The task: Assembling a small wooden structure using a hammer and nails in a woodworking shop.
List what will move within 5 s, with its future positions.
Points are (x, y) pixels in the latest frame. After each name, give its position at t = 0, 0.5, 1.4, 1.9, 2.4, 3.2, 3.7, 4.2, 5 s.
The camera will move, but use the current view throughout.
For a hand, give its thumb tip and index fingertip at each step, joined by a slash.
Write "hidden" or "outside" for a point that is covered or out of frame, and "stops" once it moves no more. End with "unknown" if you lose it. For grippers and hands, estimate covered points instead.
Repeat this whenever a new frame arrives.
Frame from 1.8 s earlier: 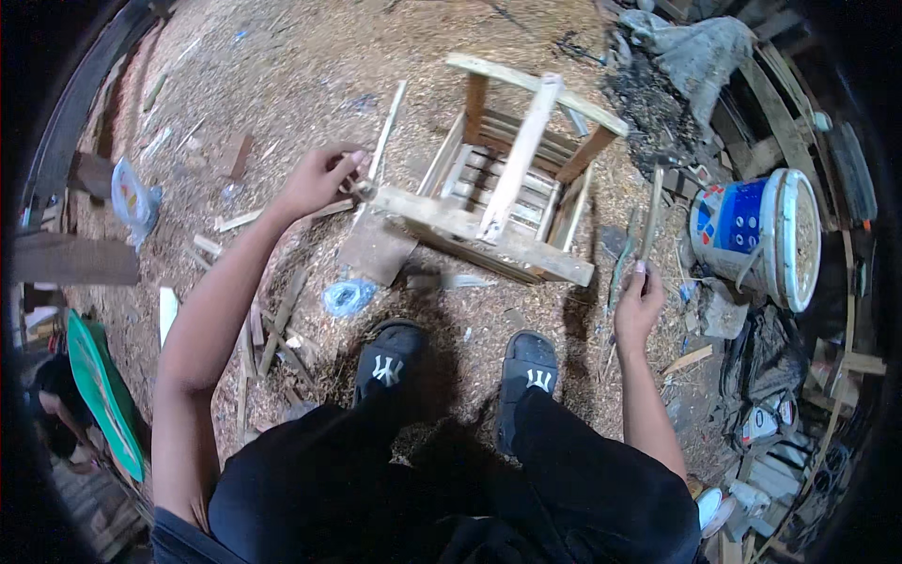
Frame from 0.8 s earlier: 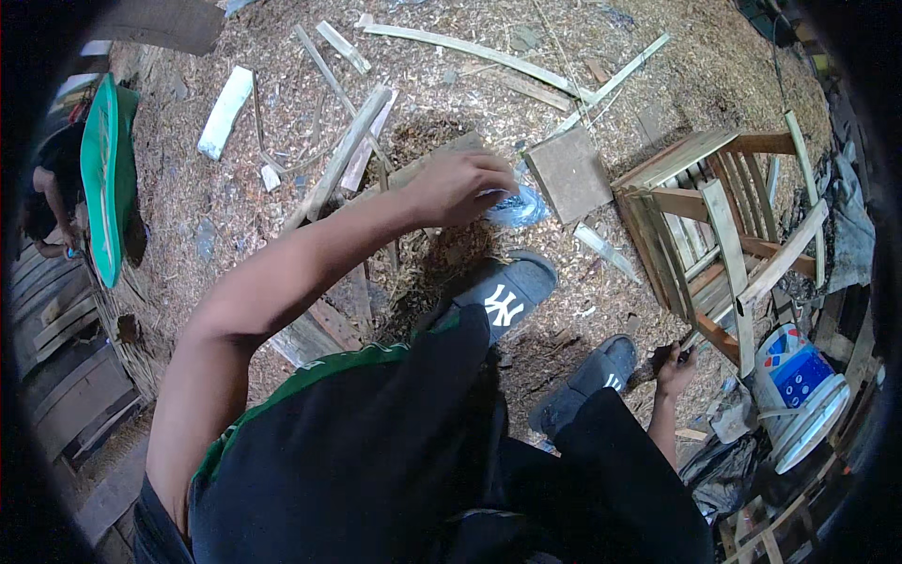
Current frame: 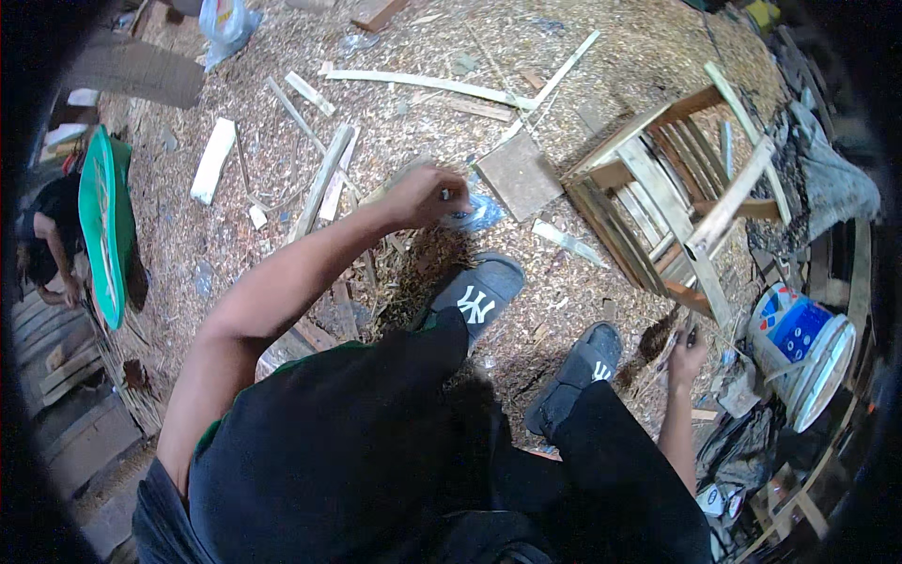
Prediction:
wooden-handled hammer: (691, 319) (747, 322) (775, 393) (798, 370) (824, 316) (769, 255) (765, 362) (748, 366) (743, 364)
small slatted wooden structure: (672, 197) (672, 197) (672, 197) (672, 197) (672, 197) (680, 186) (688, 289) (667, 300) (664, 302)
small metal nail: hidden hidden hidden hidden hidden hidden hidden (746, 184) (775, 248)
left hand: (466, 212)/(461, 202) (462, 177)/(462, 175) (508, 96)/(508, 80) (617, 41)/(604, 30) (754, 123)/(746, 111) (724, 71)/(714, 62) (760, 166)/(751, 152) (754, 218)/(746, 199) (772, 251)/(772, 246)
right hand: (686, 325)/(692, 323) (746, 372)/(739, 376) (746, 439)/(737, 442) (760, 415)/(749, 423) (782, 371)/(768, 386) (733, 282)/(720, 279) (726, 384)/(715, 382) (703, 395)/(692, 390) (703, 404)/(689, 403)

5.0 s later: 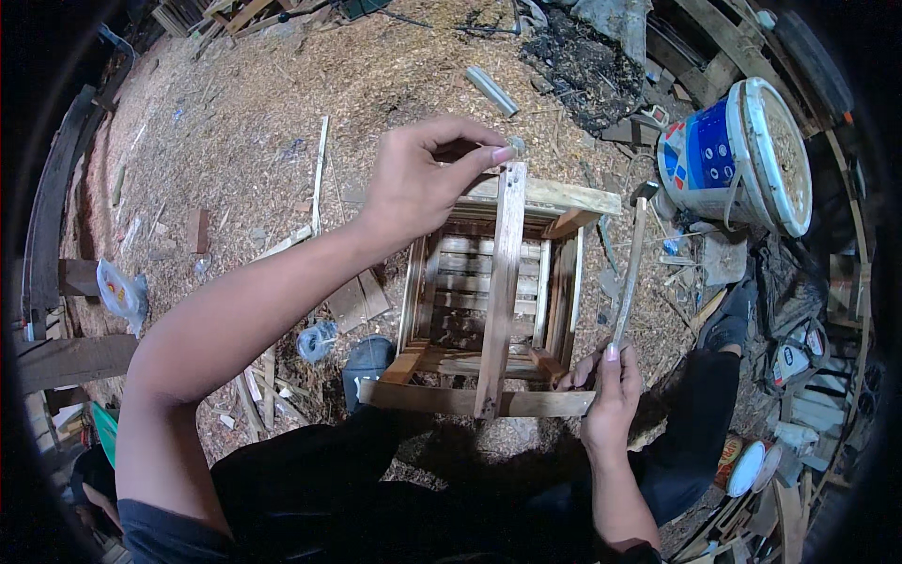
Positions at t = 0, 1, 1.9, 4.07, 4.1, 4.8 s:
small metal nail: (505, 149) (505, 154) hidden (521, 169) stops
left hand: (500, 157)/(503, 150) (521, 126)/(517, 129) (527, 147)/(522, 148) (513, 164)/(512, 154) (514, 164)/(512, 154) (508, 172)/(515, 162)

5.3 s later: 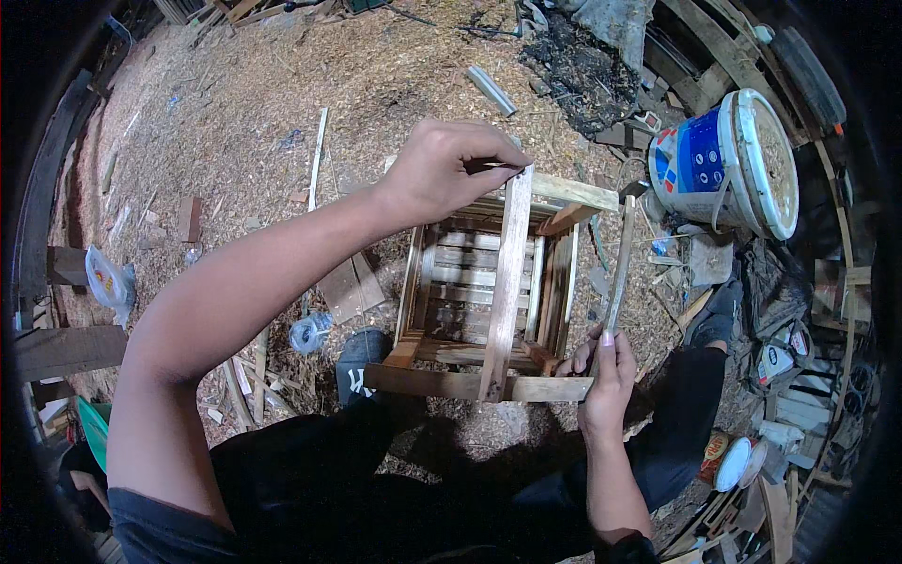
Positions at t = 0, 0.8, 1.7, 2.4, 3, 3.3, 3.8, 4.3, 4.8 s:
wooden-handled hammer: (623, 258) (632, 233) (625, 201) (590, 228) (597, 228) (606, 224) (596, 221) (607, 214) (605, 220)
left hand: (514, 171)/(524, 163) (505, 167)/(519, 155) (508, 163)/(518, 151) (513, 165)/(521, 154) (513, 160)/(506, 140) (514, 160)/(507, 143) (511, 160)/(503, 139) (508, 161)/(508, 140) (510, 164)/(521, 148)
right hand: (609, 331)/(592, 332) (623, 331)/(625, 320) (636, 327)/(628, 313) (617, 345)/(602, 329) (618, 350)/(599, 337) (621, 350)/(600, 336) (617, 352)/(599, 331) (626, 346)/(604, 328) (619, 345)/(604, 319)

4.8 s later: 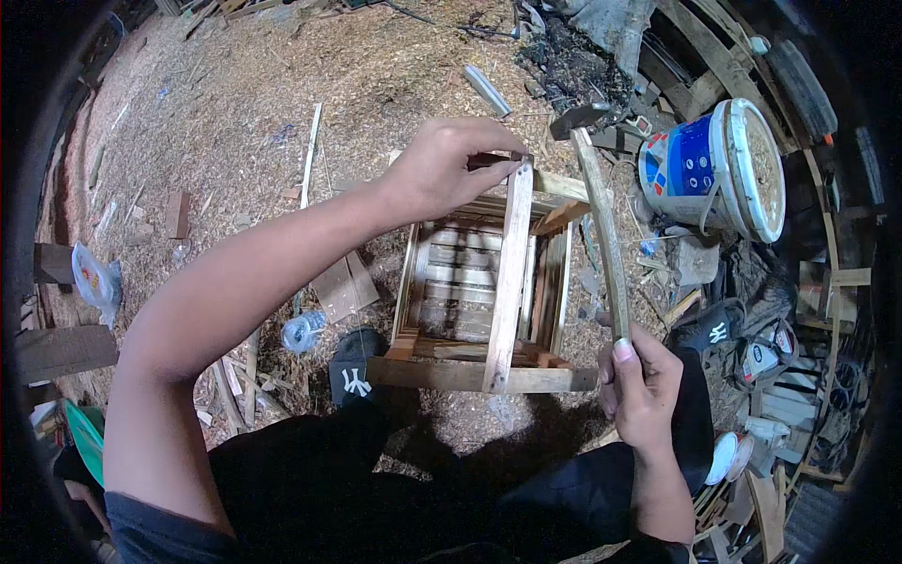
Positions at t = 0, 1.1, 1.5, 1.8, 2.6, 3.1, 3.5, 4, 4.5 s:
wooden-handled hammer: (605, 223) (605, 219) (585, 231) (587, 227) (609, 215) (599, 226) stops
right hand: (617, 342)/(602, 317) (629, 346)/(631, 289) stops

